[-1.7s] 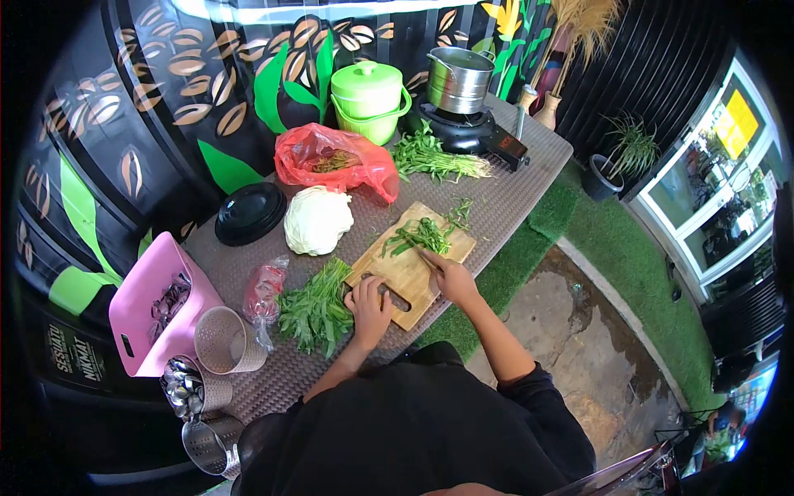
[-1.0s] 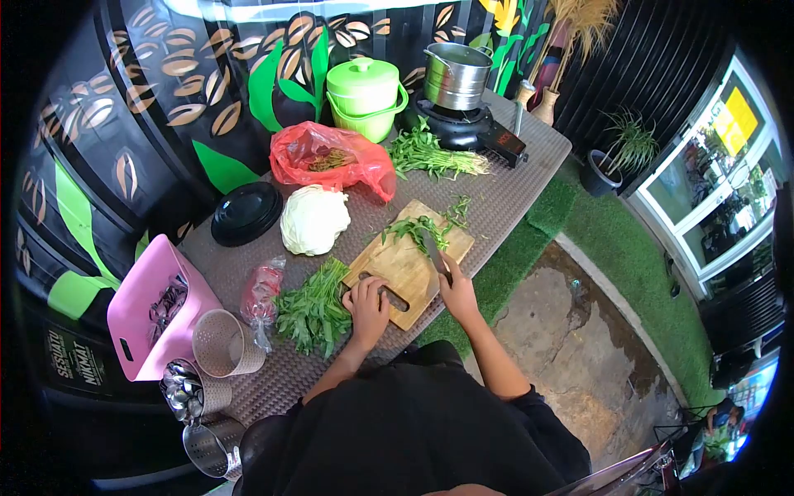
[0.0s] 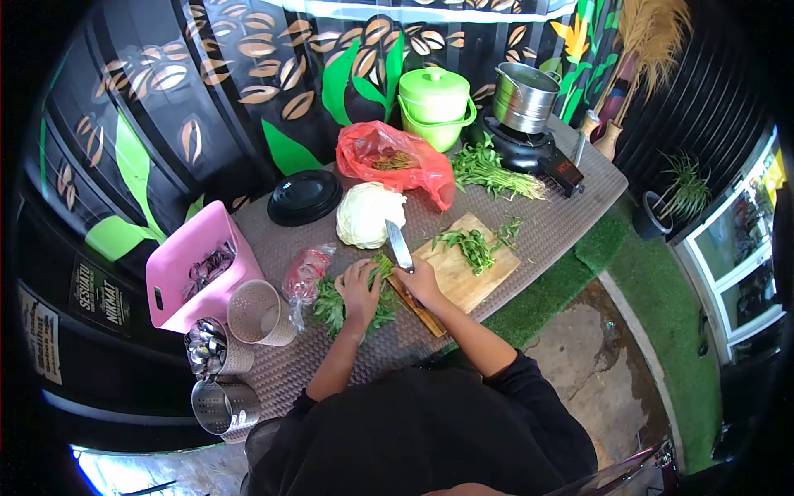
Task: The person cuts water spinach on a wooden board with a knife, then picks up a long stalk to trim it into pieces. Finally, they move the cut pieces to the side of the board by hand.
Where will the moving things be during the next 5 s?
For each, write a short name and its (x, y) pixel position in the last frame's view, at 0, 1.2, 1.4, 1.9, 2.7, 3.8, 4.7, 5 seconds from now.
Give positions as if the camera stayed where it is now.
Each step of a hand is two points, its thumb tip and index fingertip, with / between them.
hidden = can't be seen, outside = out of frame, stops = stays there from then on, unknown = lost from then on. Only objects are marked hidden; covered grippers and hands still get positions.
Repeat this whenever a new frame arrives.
kitchen knife: (401, 250) (398, 246) (409, 240) (486, 237) (501, 245) (501, 246) (495, 253) (488, 253)
long water spinach stalks: hidden hidden (375, 274) (415, 262) (453, 268) (466, 263) (463, 264) (460, 268)
left hand: (377, 275)/(375, 265) (378, 282)/(374, 278) (375, 284)/(369, 279) (383, 295)/(371, 283) (471, 274)/(472, 268) (480, 263)/(482, 260) stops
right hand: (393, 268)/(399, 269) (389, 265)/(393, 264) (397, 255)/(401, 255) (470, 243)/(473, 245) (492, 261)/(489, 262) (500, 264)/(494, 256) (494, 273)/(491, 259) (487, 278)/(486, 270)

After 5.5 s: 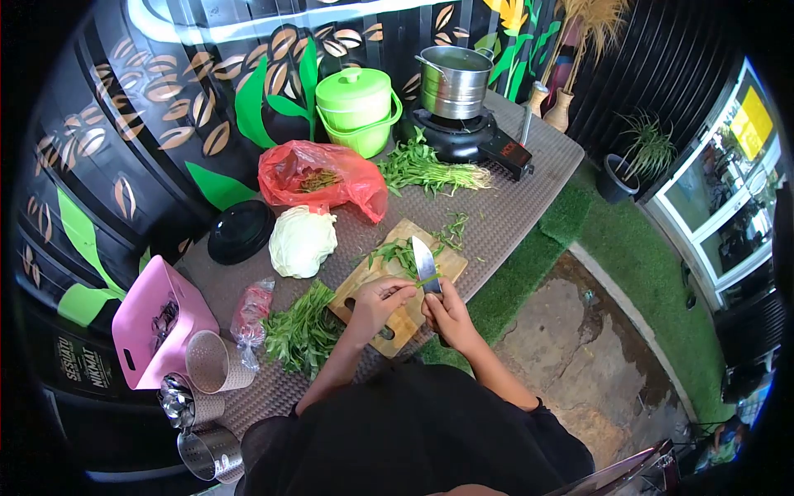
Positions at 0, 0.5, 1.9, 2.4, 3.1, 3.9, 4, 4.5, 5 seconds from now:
long water spinach stalks: (392, 291) (396, 293) (409, 293) (412, 296) (417, 293) (419, 293) stops

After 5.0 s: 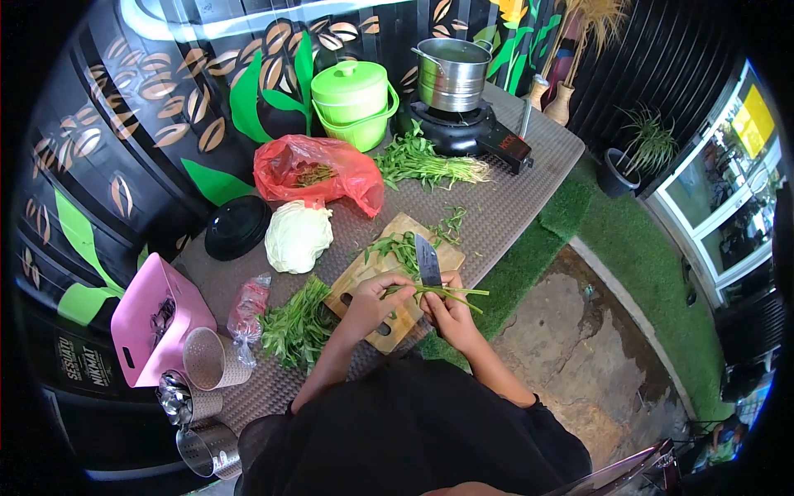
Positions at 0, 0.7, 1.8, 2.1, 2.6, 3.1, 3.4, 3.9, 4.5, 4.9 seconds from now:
kitchen knife: (429, 267) (423, 268) (415, 268) (409, 268) (410, 269) (433, 281) (422, 290) (414, 292) (406, 293) (406, 295)
long water spinach stalks: (419, 289) (420, 290) (416, 286) (411, 286) (371, 290) (365, 297) (370, 295) (365, 292) stops
left hand: (411, 291)/(411, 288) (412, 292)/(411, 288) (410, 292)/(409, 288) (408, 291)/(407, 289) (377, 295)/(374, 293) (380, 301)/(367, 281) (394, 296)/(392, 285) (387, 290)/(385, 285) stops
right hand: (426, 294)/(431, 284) (421, 297)/(424, 285) (416, 296)/(415, 281) (412, 296)/(413, 277) (409, 296)/(406, 279) (427, 297)/(435, 285) (425, 309)/(431, 294) (429, 318)/(421, 288) (424, 318)/(411, 289) (424, 321)/(410, 289)

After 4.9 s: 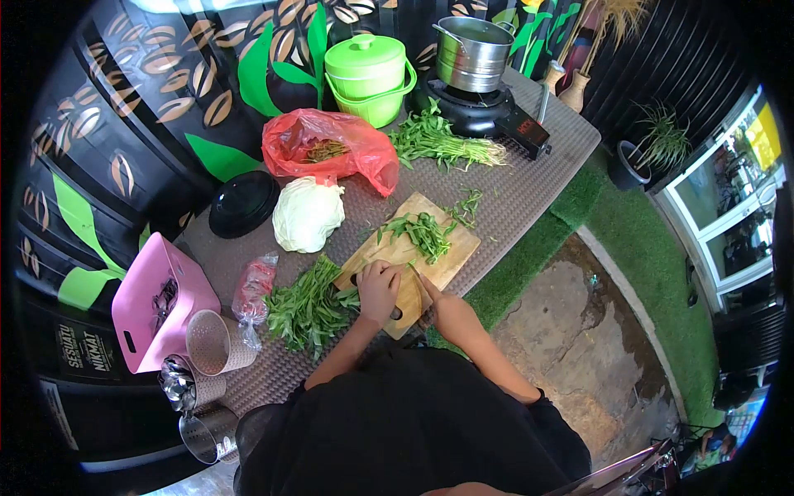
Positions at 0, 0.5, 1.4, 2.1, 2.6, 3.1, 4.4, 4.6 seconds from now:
left hand: (399, 276)/(400, 267) (398, 276)/(399, 268) (405, 277)/(397, 261) (394, 279)/(392, 274) (394, 279)/(391, 275) (395, 278)/(392, 275) (388, 282)/(384, 278) (391, 276)/(387, 272)

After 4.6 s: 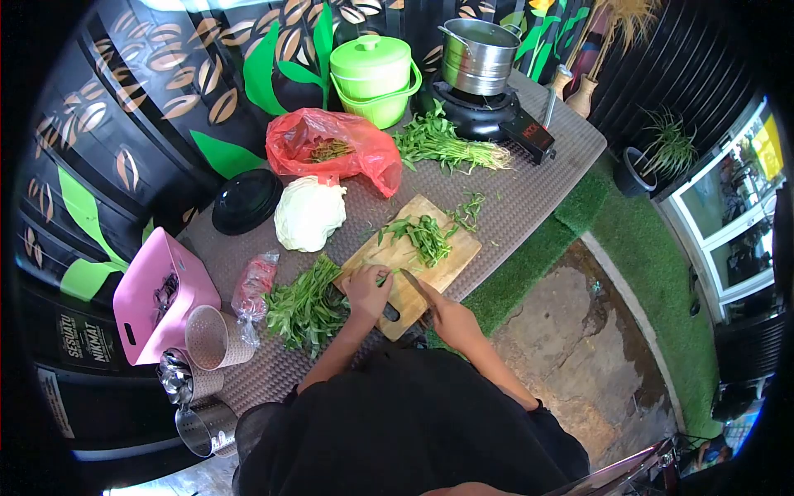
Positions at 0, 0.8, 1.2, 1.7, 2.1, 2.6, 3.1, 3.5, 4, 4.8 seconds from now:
kitchen knife: (416, 284) (411, 279) (408, 280) (411, 284) (414, 284) (428, 251) (432, 240) (430, 253) (414, 290) (408, 287)
left hand: (390, 277)/(386, 274) (393, 275)/(390, 271) (394, 274)/(390, 272) (393, 275)/(388, 273) (388, 269)/(384, 265) (400, 267)/(400, 263) (388, 262)/(389, 260) (395, 272)/(391, 266) (386, 279)/(383, 271) (387, 278)/(386, 274)
right hand: (435, 312)/(424, 280) (429, 311)/(419, 276) (420, 308)/(414, 272) (429, 312)/(419, 276) (432, 310)/(421, 278) (410, 276)/(413, 271) (418, 262)/(419, 259) (432, 274)/(441, 258) (428, 311)/(423, 287) (426, 313)/(412, 281)

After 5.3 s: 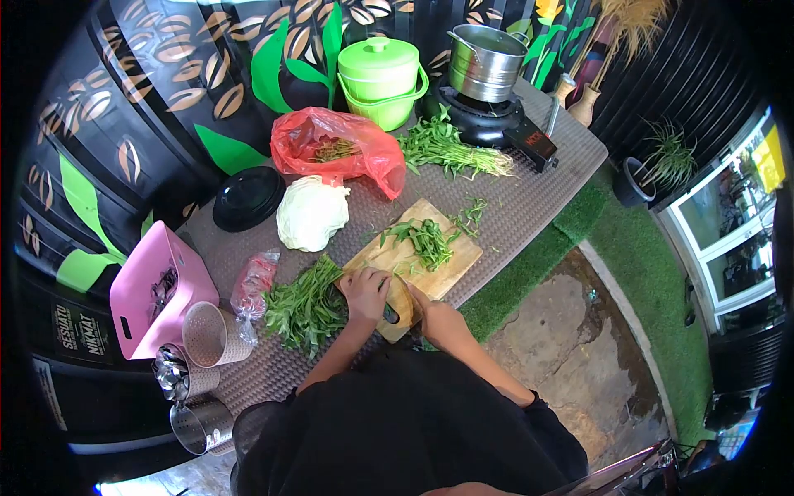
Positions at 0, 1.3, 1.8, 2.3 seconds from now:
kitchen knife: (407, 289) (423, 263) stops
left hand: (388, 279)/(387, 276) (389, 286)/(386, 279) (390, 282)/(388, 276) (364, 259)/(371, 265)
right hand: (426, 320)/(415, 282) (435, 293)/(429, 262) stops

